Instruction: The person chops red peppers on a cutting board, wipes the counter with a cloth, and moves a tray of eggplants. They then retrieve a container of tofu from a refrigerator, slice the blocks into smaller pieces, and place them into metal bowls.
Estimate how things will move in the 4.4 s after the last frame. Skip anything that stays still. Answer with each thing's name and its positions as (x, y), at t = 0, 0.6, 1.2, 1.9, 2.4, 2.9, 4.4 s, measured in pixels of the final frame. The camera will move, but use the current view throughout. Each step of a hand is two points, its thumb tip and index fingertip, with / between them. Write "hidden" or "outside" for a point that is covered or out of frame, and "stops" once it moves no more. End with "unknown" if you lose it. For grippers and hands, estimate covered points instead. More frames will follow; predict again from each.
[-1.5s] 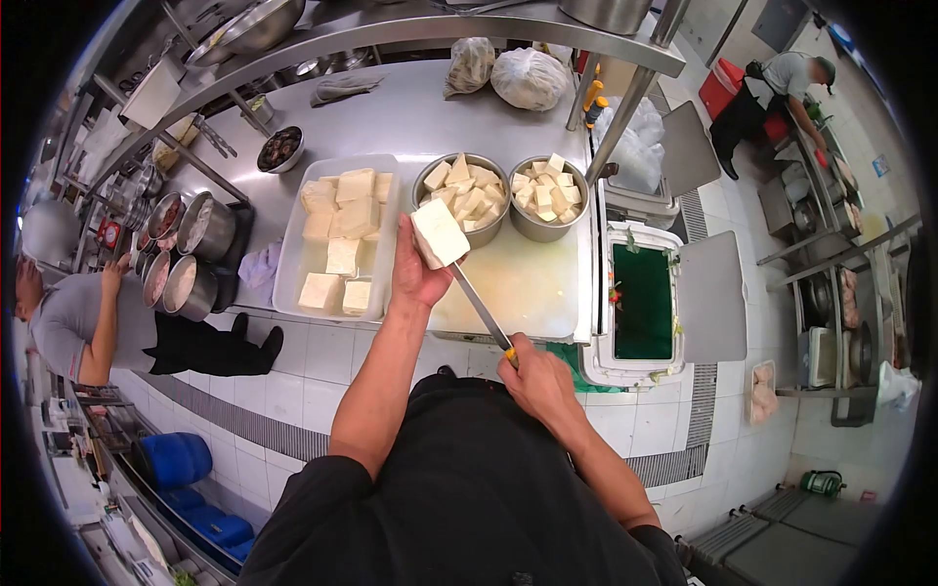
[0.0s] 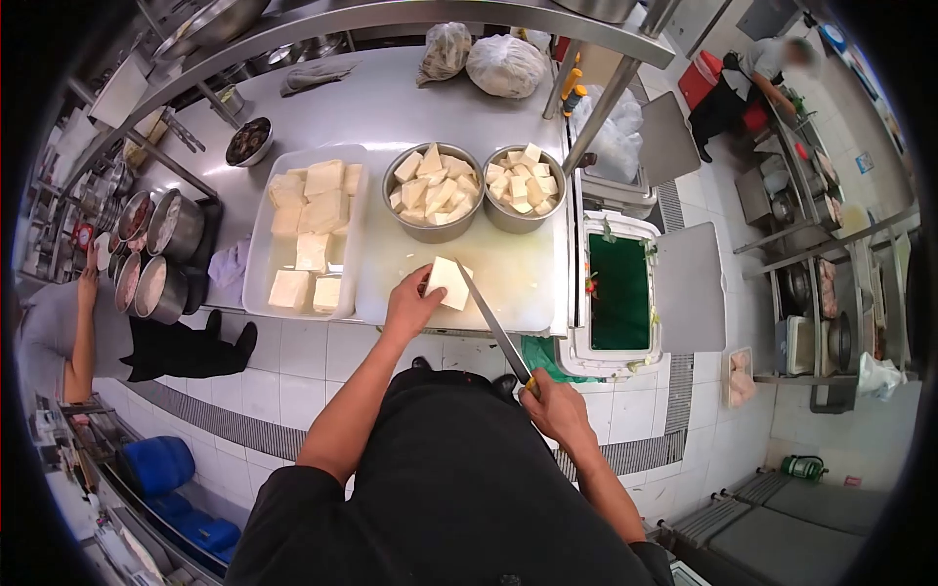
yellow-handled knife: (501, 337) (493, 330) (480, 329) (472, 333) (476, 338) (532, 356) (478, 332)
left hand: (444, 292)/(431, 267) (415, 239)/(408, 227) (437, 290)/(431, 269) (437, 292)/(430, 270) (434, 306)/(475, 282) (441, 308)/(445, 270) (442, 307)/(425, 272)
right hand: (524, 391)/(537, 384) (518, 388)/(531, 381) (507, 384)/(522, 379) (487, 374)/(500, 372) (495, 384)/(509, 379) (552, 410)/(565, 407) (503, 391)/(517, 385)

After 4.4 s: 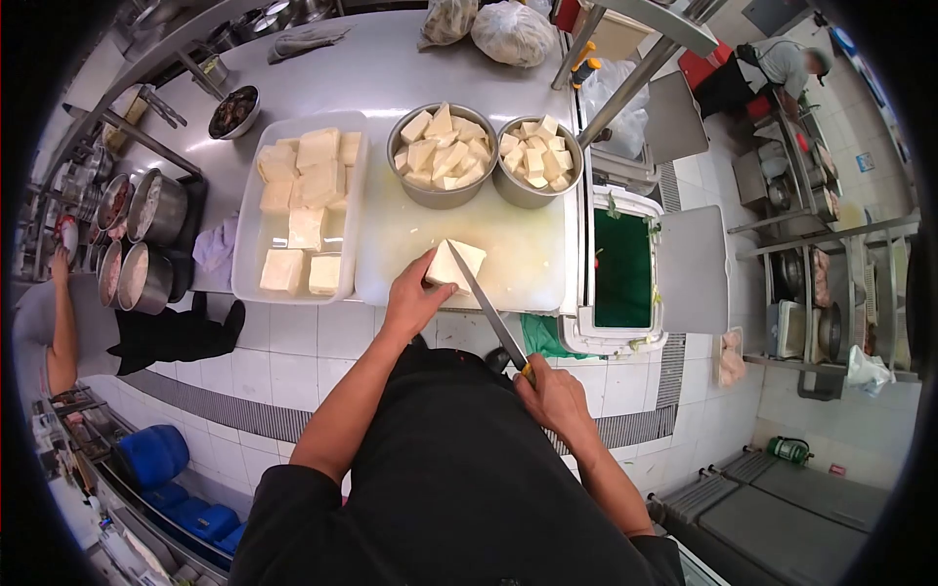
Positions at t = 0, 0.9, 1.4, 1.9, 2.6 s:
yellow-handled knife: (492, 315) (483, 305) (464, 307) (520, 291) (566, 305)
triangular tofu pieces: hidden hidden (424, 267) (427, 268) (457, 139)
left hand: (452, 286)/(432, 249) (454, 287)/(434, 253) (433, 288)/(412, 253) (414, 282)/(431, 267) (469, 140)/(461, 138)
right hand: (520, 377)/(533, 370) (507, 365)/(522, 363) (490, 355)/(503, 350) (530, 351)/(542, 348) (561, 364)/(570, 356)

